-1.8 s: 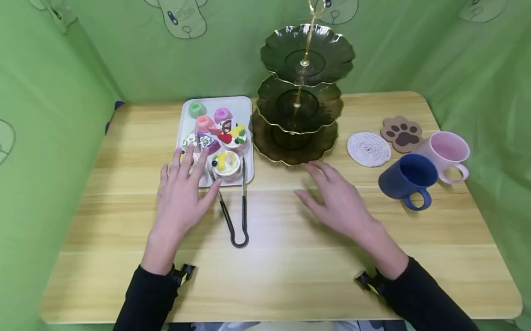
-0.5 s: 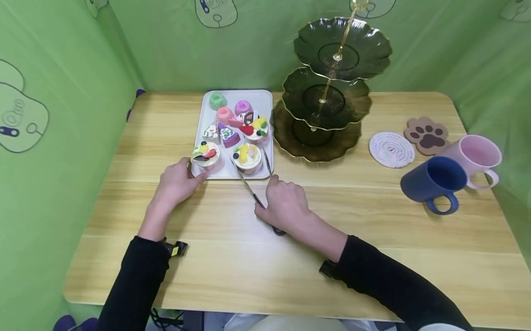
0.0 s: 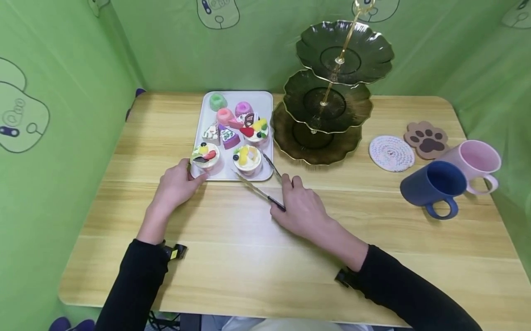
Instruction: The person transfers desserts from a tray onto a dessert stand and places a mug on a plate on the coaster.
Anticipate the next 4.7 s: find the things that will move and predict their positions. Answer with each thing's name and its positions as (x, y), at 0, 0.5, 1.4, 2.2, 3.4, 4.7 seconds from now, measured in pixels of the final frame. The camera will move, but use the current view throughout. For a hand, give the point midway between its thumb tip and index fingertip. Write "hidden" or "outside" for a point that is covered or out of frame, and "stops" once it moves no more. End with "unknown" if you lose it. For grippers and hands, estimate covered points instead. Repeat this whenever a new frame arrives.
metal tongs with black handle: (274, 190) (278, 183) (299, 177) (362, 165) (358, 143) (302, 163)
cupcake with yellow fruit and blueberry: (247, 159) (246, 160) (267, 156) (334, 141) (336, 123) (333, 127)
right hand: (281, 189) (282, 181) (302, 176) (363, 166) (362, 147) (305, 162)

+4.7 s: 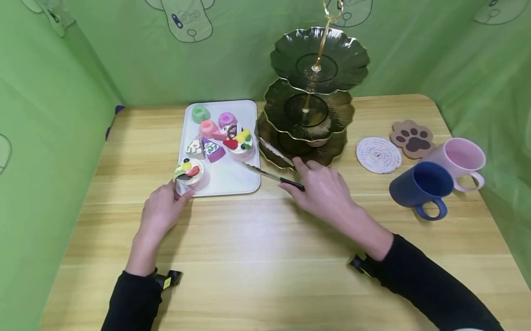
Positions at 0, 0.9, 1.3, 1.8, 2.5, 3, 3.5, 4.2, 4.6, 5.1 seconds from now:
metal tongs with black handle: (287, 173) (267, 158) (267, 159) (266, 160) (268, 164) (293, 170) (317, 165) (305, 150) (309, 154) (305, 179)
cupcake with strawberry and chocolate decoration: (240, 144) (237, 144) (236, 146) (236, 146) (234, 149) (257, 152) (285, 146) (281, 132) stops
right hand: (290, 171) (269, 158) (269, 160) (269, 164) (272, 169) (295, 170) (319, 166) (313, 160) (315, 161) (307, 181)

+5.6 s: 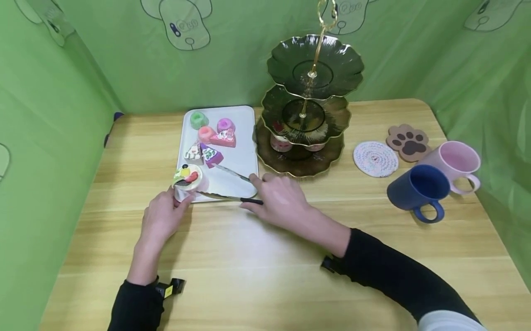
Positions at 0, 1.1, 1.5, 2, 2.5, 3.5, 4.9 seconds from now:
metal tongs with black handle: (245, 189) (247, 188) (297, 191) (338, 186) (342, 174) (319, 193) (247, 171)
cupcake with mixed fruit and chocolate stick: (188, 178) (202, 172) (252, 168) (296, 161) (305, 156) stops
left hand: (189, 201) (189, 196) (190, 197) (189, 197) (184, 190) (184, 194) (184, 195)
right hand: (249, 191) (250, 190) (297, 191) (338, 190) (344, 182) (320, 194) (254, 177)

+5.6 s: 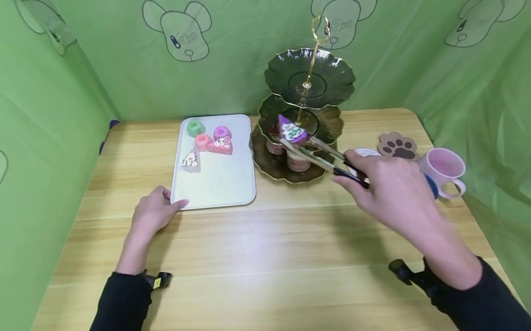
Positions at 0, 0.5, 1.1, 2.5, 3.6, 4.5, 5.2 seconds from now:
metal tongs with black handle: (339, 165) (358, 143) (344, 128) (252, 168) (254, 166) (311, 135) (308, 139)
purple cake slice: (292, 131) (322, 118) (315, 113) stops
pink cake slice: (220, 146) (220, 146) (220, 146) (220, 146) (222, 148) (277, 111) (278, 114)
right hand: (337, 166) (366, 158) (351, 140) (258, 171) (258, 168) (317, 147) (315, 154)

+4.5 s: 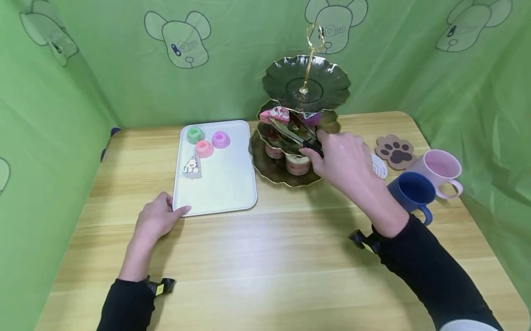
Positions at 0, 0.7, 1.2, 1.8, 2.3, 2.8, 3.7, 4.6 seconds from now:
metal tongs with black handle: (309, 138) (306, 142) (310, 155) (245, 184) (213, 189) (210, 182) (246, 184) (338, 157)
gray cake slice with white cream: (192, 166) (192, 166) (192, 166) (192, 166) (192, 166) (192, 166) (208, 164) (301, 135)
right hand: (315, 150) (314, 156) (315, 156) (251, 188) (220, 192) (216, 185) (250, 185) (340, 161)

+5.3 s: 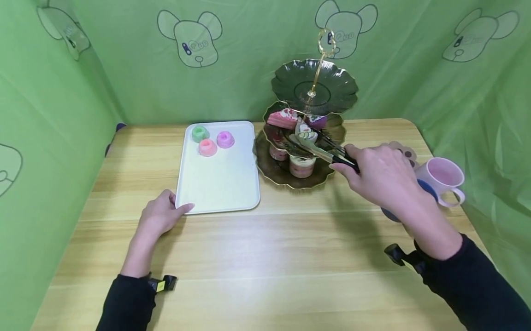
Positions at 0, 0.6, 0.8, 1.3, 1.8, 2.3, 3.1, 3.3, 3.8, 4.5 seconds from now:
metal tongs with black handle: (339, 154) (338, 179) (300, 196) (260, 168) (250, 155) (245, 156) (301, 164) (348, 147) (385, 104) (378, 96)
small round purple pudding: (225, 140) (225, 140) (225, 140) (225, 140) (225, 140) (223, 142) (248, 126) (289, 103) (340, 77) (327, 76)
right hand: (344, 165) (339, 182) (302, 191) (264, 167) (252, 158) (248, 161) (300, 161) (345, 149) (386, 114) (381, 100)

